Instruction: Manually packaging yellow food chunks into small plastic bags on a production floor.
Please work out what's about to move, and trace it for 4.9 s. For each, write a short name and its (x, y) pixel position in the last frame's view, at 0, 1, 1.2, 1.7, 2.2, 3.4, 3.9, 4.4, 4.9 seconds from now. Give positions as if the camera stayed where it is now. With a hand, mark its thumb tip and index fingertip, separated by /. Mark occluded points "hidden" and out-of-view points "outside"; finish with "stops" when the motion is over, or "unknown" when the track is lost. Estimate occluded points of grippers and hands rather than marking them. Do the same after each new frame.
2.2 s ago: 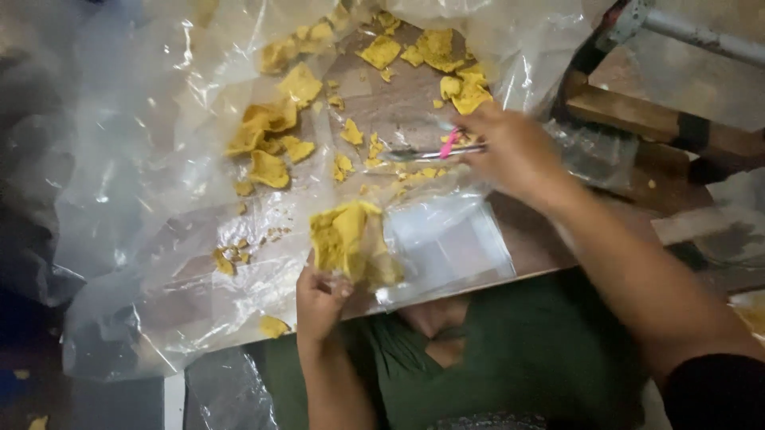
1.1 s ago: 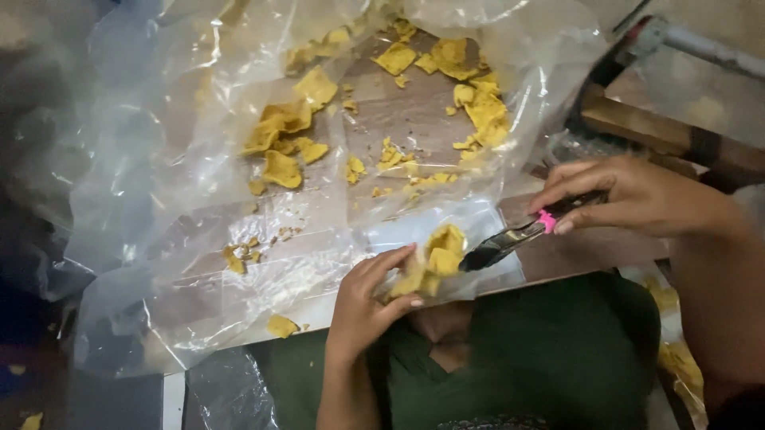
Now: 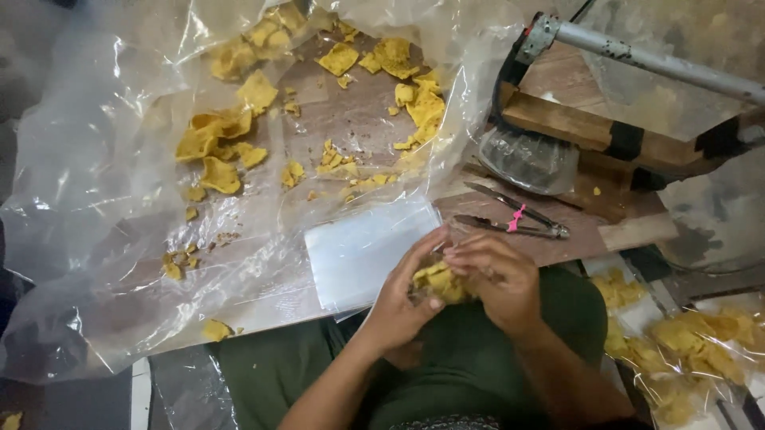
small clear plastic bag of yellow chips: (441, 279) (466, 282) (469, 261) (498, 248) (500, 251) (526, 242) (535, 217) (573, 147) (581, 146)
left hand: (447, 300)/(446, 236) (456, 226)/(450, 258) (465, 228)/(474, 231) (471, 217)/(480, 207) (498, 227)/(492, 201) (509, 202)/(517, 179) (519, 181)/(534, 159) (559, 79)/(562, 80) (564, 66)/(567, 70)
right hand: (449, 272)/(447, 262) (515, 237)/(502, 234) (528, 228)/(516, 214) (556, 216)/(547, 204) (564, 204)/(555, 197) (602, 199)/(613, 189) (612, 201)/(608, 189) (675, 120)/(675, 116) (686, 106)/(684, 108)

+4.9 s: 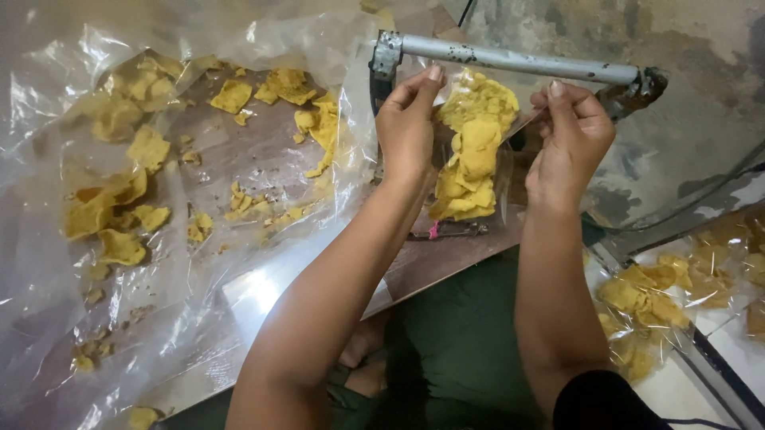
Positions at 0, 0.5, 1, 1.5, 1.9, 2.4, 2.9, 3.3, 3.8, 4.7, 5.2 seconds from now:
small clear plastic bag of yellow chips: (476, 143) (477, 157) (422, 242) (353, 253) (360, 288) (365, 293) (649, 220) (679, 278) hidden hidden hidden
small clear plastic bag: hidden hidden hidden hidden hidden hidden hidden hidden (314, 290) (318, 295) (324, 312)
left hand: (434, 74)/(443, 74) (430, 94)/(439, 91) (400, 220)/(399, 212) (280, 249)/(290, 240) (354, 281)/(329, 248) (352, 274)/(335, 259) (418, 300)/(425, 250) (422, 299)/(438, 267) (354, 328)/(346, 297) (335, 321)/(339, 311) (267, 318)/(279, 316)
right hand: (557, 89)/(557, 91) (561, 103)/(563, 103) (435, 202)/(437, 204) (428, 237)/(433, 202) (383, 306)/(384, 246) (389, 309)/(388, 251) (667, 273)/(690, 227) (696, 281)/(739, 269) (385, 305)/(374, 298) (375, 298)/(375, 298) (388, 269)/(385, 268)

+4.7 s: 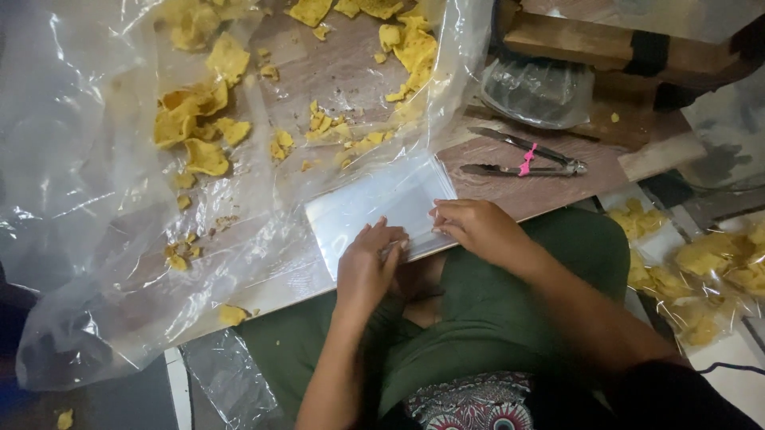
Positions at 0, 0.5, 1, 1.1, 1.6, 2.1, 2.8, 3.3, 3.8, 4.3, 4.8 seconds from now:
metal tongs with pink band: (526, 160) (526, 160) (526, 160) (526, 160) (522, 152) (529, 165) (223, 91) (341, 97) (430, 82) (400, 107) (400, 168)
small clear plastic bag: (385, 219) (398, 233) (427, 244) (423, 251) (388, 231) (241, 228) (236, 214) (242, 216) (280, 209) (275, 210) (266, 209)
large yellow chip: hidden hidden hidden hidden hidden hidden hidden (231, 113) (308, 109) (285, 123) (272, 182)
left hand: (400, 247)/(405, 237) (340, 232)/(351, 232) (438, 253)/(420, 261) (425, 247)/(410, 249) (370, 222)/(371, 204) (210, 214)/(196, 197) (217, 210)/(210, 188) (225, 207)/(220, 186) (266, 202)/(254, 178) (258, 197)/(248, 176) (245, 197)/(230, 174)
right hand: (443, 229)/(442, 229) (472, 196)/(468, 195) (426, 286)/(450, 264) (436, 266)/(460, 262) (521, 174)/(528, 131) (530, 182)/(528, 147) (231, 91)/(220, 84) (349, 103)/(332, 87) (432, 107)/(426, 79) (404, 122)/(393, 96) (392, 180)/(378, 161)

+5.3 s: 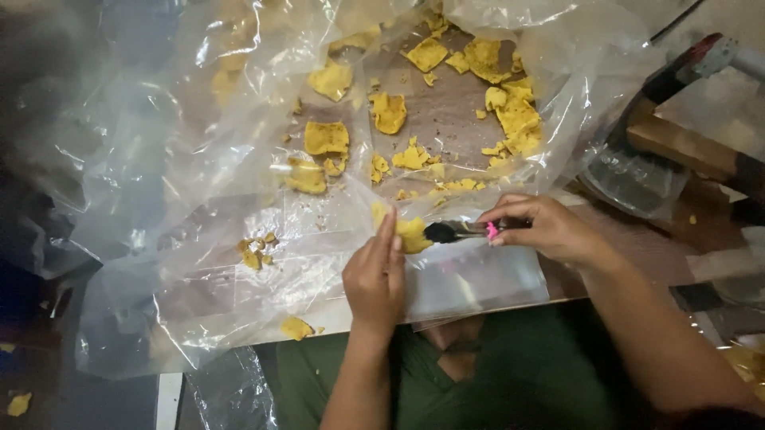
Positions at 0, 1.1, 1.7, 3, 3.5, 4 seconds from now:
metal tongs with pink band: (480, 229) (505, 227) (434, 118) (463, 113) (389, 144) (628, 198)
small clear plastic bag: (388, 233) (325, 239) (381, 239) (420, 266) (430, 267) (459, 262)
large yellow chip: (404, 231) (317, 232) (373, 235) (408, 290) (413, 292) (447, 289)
curled yellow chip: (387, 112) (387, 112) (388, 100) (432, 238) (446, 241) (479, 239)
square yellow chip: (326, 137) (326, 137) (326, 137) (326, 137) (327, 143) (540, 184)
left hand: (396, 236)/(392, 208) (325, 232)/(279, 228) (357, 246)/(347, 214) (388, 298)/(396, 239) (403, 299)/(409, 239) (438, 298)/(431, 239)
right hand: (490, 245)/(480, 225) (531, 239)/(491, 208) (454, 113)/(450, 106) (482, 144)/(473, 103) (410, 150)/(410, 142) (652, 218)/(622, 208)

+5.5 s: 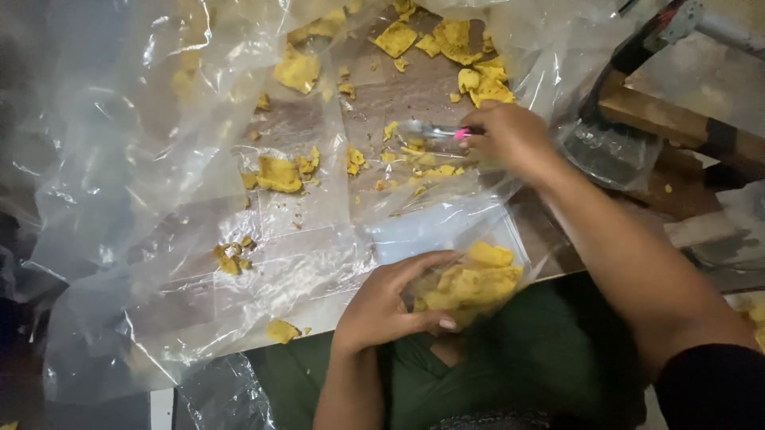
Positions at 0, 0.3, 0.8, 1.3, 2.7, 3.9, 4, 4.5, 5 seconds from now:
metal tongs with pink band: (451, 133) (563, 150) (643, 187) (587, 219) (593, 231) stops
small clear plastic bag: (472, 279) (453, 252) (492, 266) (522, 283) (685, 263) (759, 146) (762, 149) outside (752, 169)
square yellow chip: (480, 284) (455, 250) hidden hidden hidden hidden hidden hidden hidden
small yellow chip fragment: (414, 143) (490, 147) hidden hidden hidden hidden hidden hidden hidden
left hand: (457, 331)/(455, 254) (447, 301)/(433, 225) (474, 310)/(462, 236) (496, 323)/(478, 246) (602, 188)/(613, 151) (730, 54)/(722, 59) (724, 53)/(719, 58) (736, 50)/(729, 54) (704, 88)/(675, 89)
right hand: (474, 146)/(467, 135) (580, 169)/(555, 159) (678, 227)/(660, 167) (588, 242)/(595, 194) (701, 193)/(703, 165) outside outside outside outside

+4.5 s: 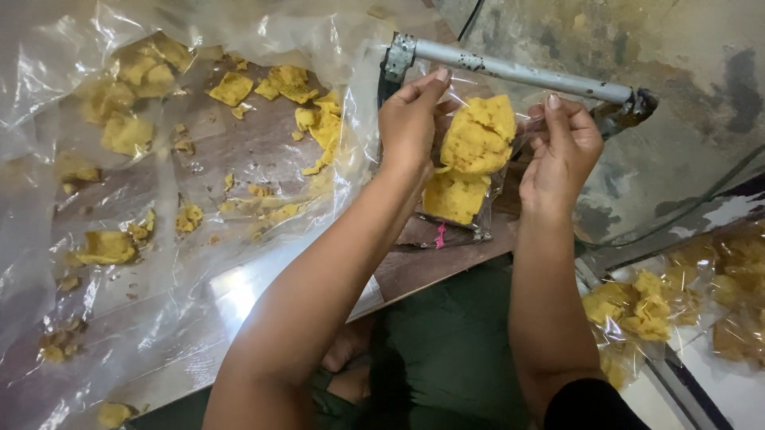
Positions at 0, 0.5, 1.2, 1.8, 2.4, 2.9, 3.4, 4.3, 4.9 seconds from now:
small clear plastic bag: (471, 153) (449, 173) (324, 279) (339, 305) (401, 316) (538, 287) (654, 310) hidden hidden
empty clear plastic bag: hidden hidden hidden hidden (297, 289) (297, 289) (297, 289) (311, 291) (310, 299)
left hand: (439, 77)/(447, 78) (409, 113)/(411, 113) (322, 258)/(320, 263) (340, 325)/(292, 239) (429, 315)/(397, 280) (428, 303)/(426, 266) (394, 310)/(409, 288) (305, 322)/(312, 302) (225, 318)/(244, 323)
right hand: (555, 103)/(555, 106) (535, 118)/(535, 121) (379, 231)/(389, 228) (373, 307)/(402, 242) (429, 320)/(432, 270) (544, 302)/(559, 262) (569, 266)/(580, 250) (343, 289)/(349, 291) (349, 267)/(351, 268)

